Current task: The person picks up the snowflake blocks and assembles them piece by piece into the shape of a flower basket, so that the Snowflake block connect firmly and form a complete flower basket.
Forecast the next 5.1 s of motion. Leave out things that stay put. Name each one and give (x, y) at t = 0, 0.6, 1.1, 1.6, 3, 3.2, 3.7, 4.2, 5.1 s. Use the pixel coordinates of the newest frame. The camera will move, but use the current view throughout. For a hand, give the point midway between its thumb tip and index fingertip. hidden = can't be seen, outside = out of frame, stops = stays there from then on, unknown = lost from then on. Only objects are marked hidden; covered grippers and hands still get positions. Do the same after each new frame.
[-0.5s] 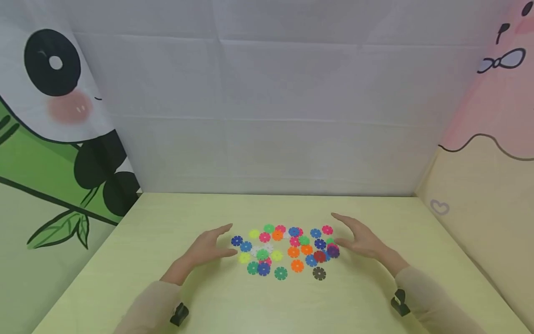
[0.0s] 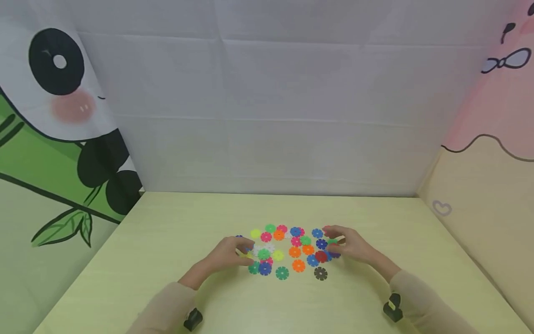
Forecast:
dark blue snowflake block: (265, 268) (265, 268) (266, 268) (269, 258) (278, 244) (278, 244) (279, 244) (276, 247) (271, 249)
dark red snowflake block: (321, 256) (321, 256) (319, 254) (319, 251) (287, 239) (287, 239) (286, 239) (282, 237) (275, 239)
left hand: (248, 252) (258, 265) (259, 268) (261, 258) (272, 241) (272, 240) (273, 239) (267, 244) (262, 247)
right hand: (317, 239) (311, 246) (310, 253) (310, 250) (281, 238) (281, 239) (280, 238) (295, 244) (304, 260)

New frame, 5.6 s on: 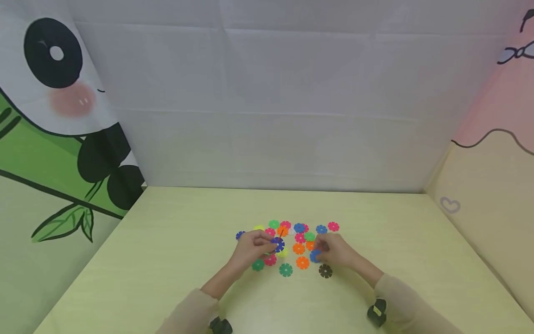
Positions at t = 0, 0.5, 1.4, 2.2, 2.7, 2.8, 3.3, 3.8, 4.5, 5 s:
dark blue snowflake block: (278, 245) (284, 244) (285, 246) (271, 243) (271, 243) (273, 242) (286, 240) (287, 241) (278, 241) (267, 241)
dark red snowflake block: (282, 235) (288, 234) (289, 236) hidden hidden hidden (285, 230) (286, 230) (274, 229) (262, 231)
blue snowflake block: (315, 255) (295, 238) (292, 241) (277, 234) (284, 232) (286, 232) (293, 230) (293, 233) hidden hidden
dark gray snowflake block: (325, 271) (325, 271) (325, 271) (325, 271) (326, 269) (324, 268) (303, 237) (297, 237) (286, 235) (275, 236)
left hand: (269, 242) (274, 241) (275, 242) (261, 240) (261, 240) (263, 240) (275, 238) (277, 238) (268, 237) (256, 239)
right hand: (307, 254) (290, 237) (287, 242) (313, 261) (318, 270) (317, 268) (297, 237) (289, 239) (299, 233) (319, 249)

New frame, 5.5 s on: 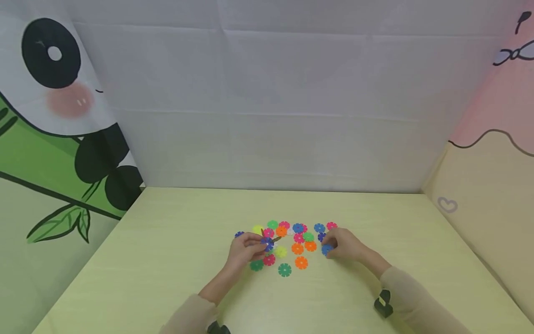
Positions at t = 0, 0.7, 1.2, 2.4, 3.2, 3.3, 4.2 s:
dark blue snowflake block: (268, 244) (285, 238) (284, 237) (289, 246) (281, 244) (281, 244) (286, 244)
dark red snowflake block: (263, 234) (278, 228) (277, 228) hidden hidden hidden hidden
dark gray snowflake block: (277, 238) (291, 231) (291, 230) (292, 235) (280, 232) (280, 232) (285, 232)
blue snowflake block: (327, 250) (298, 234) (296, 233) (299, 241) (289, 236) (289, 236) (294, 236)
left hand: (258, 241) (275, 235) (274, 235) (279, 232) (271, 236) (271, 236) (276, 237)
right hand: (316, 249) (292, 239) (289, 237) (290, 241) (306, 236) (304, 234) (301, 235)

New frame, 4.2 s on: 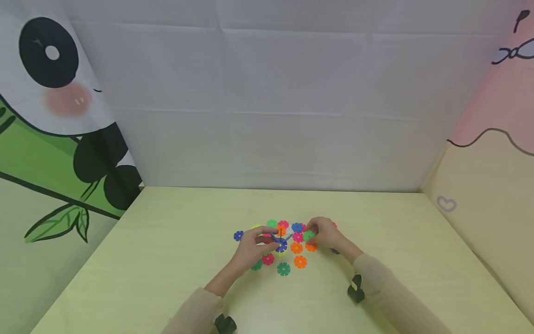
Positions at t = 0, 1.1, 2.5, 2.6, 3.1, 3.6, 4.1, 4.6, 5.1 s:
dark blue snowflake block: (281, 245) (282, 237) (279, 242) (278, 243) (278, 244) (279, 237) stops
blue snowflake block: (289, 237) (288, 229) hidden hidden hidden hidden (281, 224) stops
green snowflake block: (309, 236) (293, 235) (288, 235) (287, 236) (286, 237) (285, 228) stops
orange snowflake block: (311, 247) (311, 247) (311, 247) (311, 247) (311, 247) (296, 236) (292, 234) stops
right hand: (298, 236) (286, 235) (296, 237) (300, 241) (303, 247) (290, 236) (287, 235) stops

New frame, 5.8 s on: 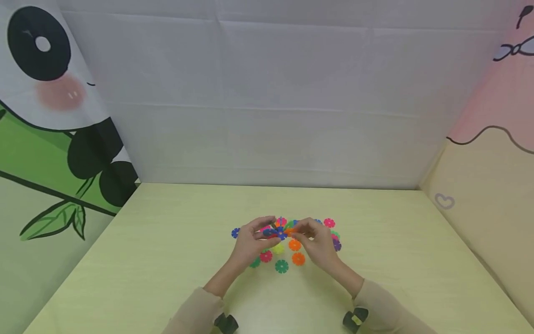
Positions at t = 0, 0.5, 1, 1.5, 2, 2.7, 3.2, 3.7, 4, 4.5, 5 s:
dark blue snowflake block: (281, 233) (278, 240) (272, 236) (273, 237) (275, 230) (276, 229) (278, 229) (281, 232) (277, 237) (269, 239) (271, 240)
dark red snowflake block: hidden hidden hidden hidden hidden hidden hidden (280, 244) (278, 249) (271, 251) (271, 252)
green snowflake block: (290, 225) hidden hidden hidden (275, 220) (278, 219) (279, 218) (281, 221) (275, 226) stops
orange snowflake block: (290, 231) (288, 237) (280, 230) (281, 231) (282, 224) (285, 223) (286, 222) (289, 223) (283, 227) (276, 229) (277, 229)
orange snowflake block: (295, 245) (295, 245) (295, 245) (296, 245) (290, 233) (288, 230) (288, 229) (291, 228) (287, 233) (280, 234) (281, 236)
right hand: (285, 232) (284, 235) (285, 242) (287, 244) (284, 233) (282, 230) (282, 231) (285, 230) (286, 231) (326, 243) (324, 240)

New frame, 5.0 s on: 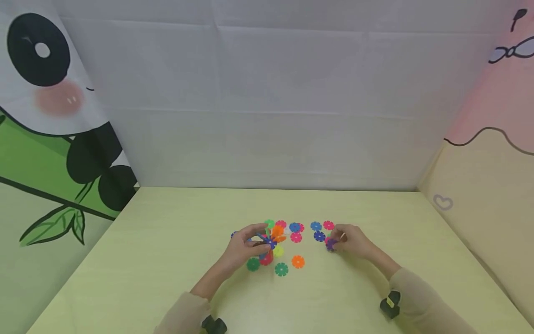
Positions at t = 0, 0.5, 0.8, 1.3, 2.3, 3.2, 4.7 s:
dark blue snowflake block: (270, 242) (277, 234) (275, 233) (275, 233) (282, 229) (274, 238) (277, 244)
dark red snowflake block: (271, 254) (280, 246) (278, 243) (277, 243) (287, 239) (279, 248) (277, 256)
orange snowflake block: (276, 231) (281, 224) (279, 222) (279, 221) (282, 217) (274, 227) hidden
orange snowflake block: (280, 238) (286, 228) (284, 226) (284, 225) (289, 220) (280, 230) (280, 233)
purple snowflake block: (330, 245) (290, 234) (284, 233) (283, 231) (291, 228) (283, 238) (286, 249)
pink snowflake block: (330, 240) (330, 240) (330, 240) (330, 240) (330, 240) (330, 240) (283, 223)
left hand: (262, 235) (268, 227) (265, 224) (264, 224) (267, 219) (264, 229) (272, 230)
right hand: (323, 242) (286, 234) (281, 234) (281, 232) (284, 231) (321, 240) (276, 221)

